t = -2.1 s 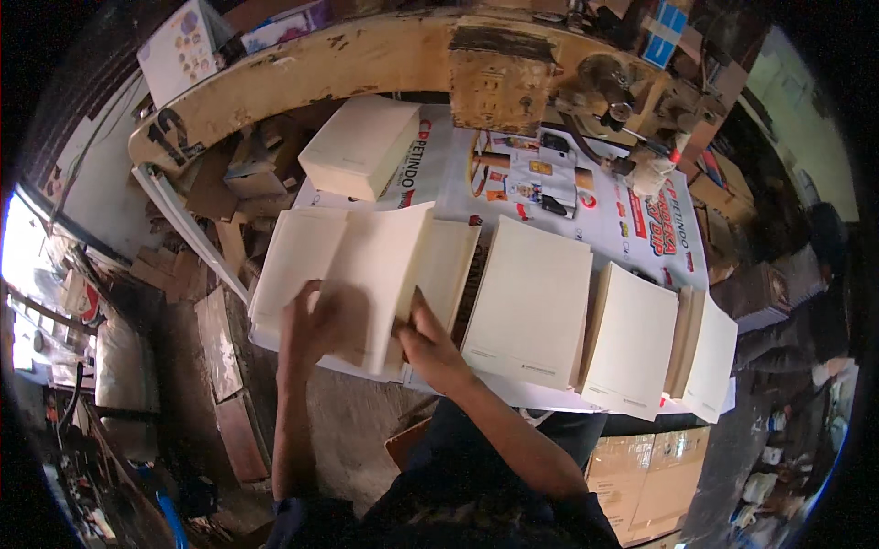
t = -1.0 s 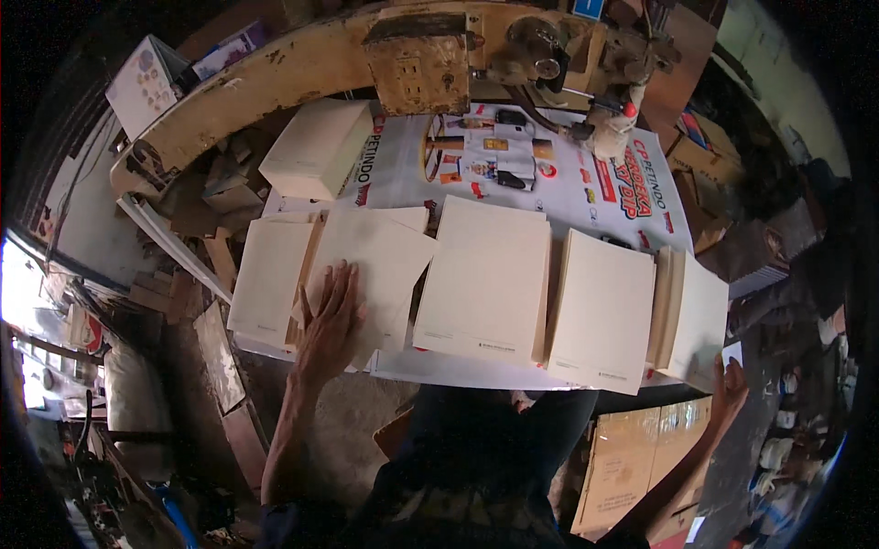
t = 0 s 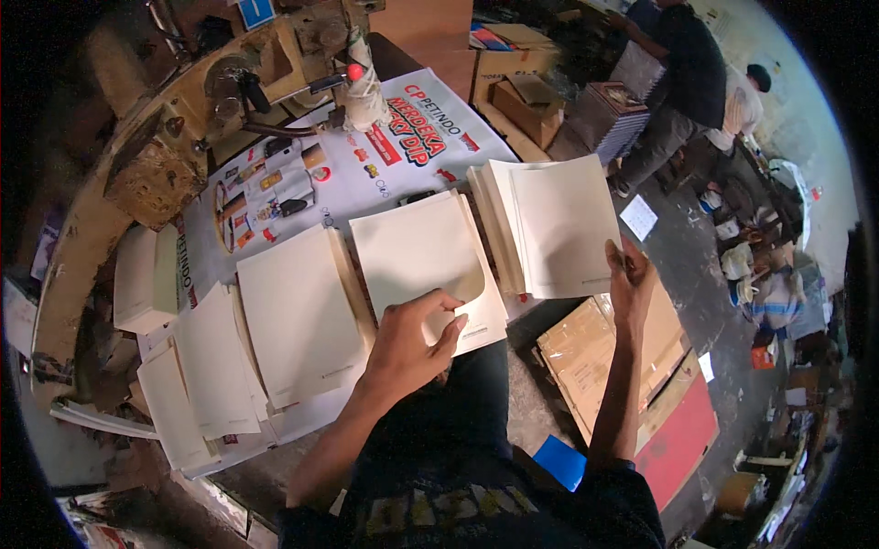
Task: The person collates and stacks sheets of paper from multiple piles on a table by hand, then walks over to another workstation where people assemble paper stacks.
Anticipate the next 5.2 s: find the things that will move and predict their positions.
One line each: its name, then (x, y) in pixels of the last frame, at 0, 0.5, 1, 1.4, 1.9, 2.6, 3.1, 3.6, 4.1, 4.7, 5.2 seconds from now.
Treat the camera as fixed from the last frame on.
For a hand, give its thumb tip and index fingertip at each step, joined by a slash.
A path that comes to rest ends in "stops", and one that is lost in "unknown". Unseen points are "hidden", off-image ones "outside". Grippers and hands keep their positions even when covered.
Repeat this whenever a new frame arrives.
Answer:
bundle of folded cream paper sheets: (563, 229) (559, 218) (429, 274) (426, 272) (307, 322) (245, 364) (237, 386) (612, 296) (525, 263) (435, 277) (329, 306)
folded cream paper sheet: (423, 264) (402, 279) hidden hidden hidden hidden hidden hidden hidden hidden hidden
folded cream paper sheet: hidden hidden hidden hidden (425, 274) (425, 274) (425, 274) (430, 259) (408, 271) hidden hidden
left hand: (464, 319)/(454, 306) (342, 353)/(337, 349) (363, 390)/(333, 343) (267, 372)/(259, 364) (254, 437)/(243, 412) (222, 433)/(229, 434) (220, 432)/(199, 397) (461, 342)/(456, 316) (377, 350)/(365, 329) (312, 358)/(302, 375) (295, 411)/(244, 353)
right hand: (613, 241)/(612, 235) (612, 240)/(615, 227) (494, 289)/(499, 261) (468, 279)/(473, 256) (358, 304)/(359, 282) (271, 371)/(282, 331) (294, 374)/(308, 308) (636, 325)/(636, 300) (565, 278)/(576, 256) (468, 284)/(473, 251) (371, 298)/(375, 254)

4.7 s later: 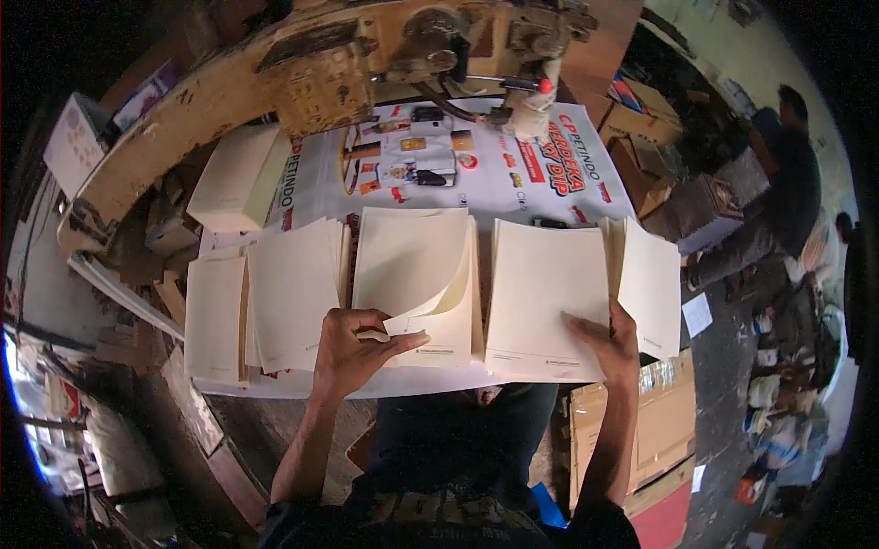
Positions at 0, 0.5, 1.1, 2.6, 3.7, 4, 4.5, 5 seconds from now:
bundle of folded cream paper sheets: (549, 302) (452, 287) (473, 266) (314, 298) (215, 310) (208, 321) stops
left hand: (413, 331)/(393, 341) (372, 373)/(341, 297) (277, 339)/(279, 344) (286, 328)/(271, 316) (204, 324)/(183, 295) (200, 341)/(171, 315) (307, 315)/(289, 277) (494, 375)/(504, 345)
right hand: (574, 319)/(585, 292) (493, 297)/(507, 259) (502, 287)/(510, 255) (353, 289)/(364, 263) (311, 395)/(299, 372) outside/(243, 548) (446, 397)/(446, 335) (540, 369)/(547, 323)

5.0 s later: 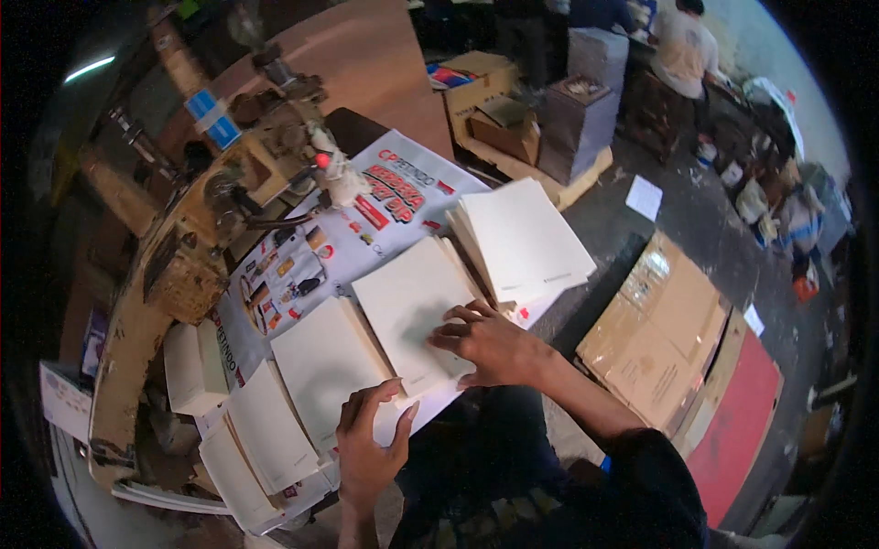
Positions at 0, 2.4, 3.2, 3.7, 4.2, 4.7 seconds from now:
left hand: (409, 407)/(396, 381) (552, 239)/(548, 229) (616, 192)/(607, 191) (597, 139)/(594, 138) (652, 135)/(651, 137) (654, 78)/(651, 80)
right hand: (469, 373)/(444, 334) (534, 367)/(540, 372) (643, 141)/(643, 143) (701, 284)/(701, 289) (699, 154)/(697, 157) (724, 73)/(733, 82)

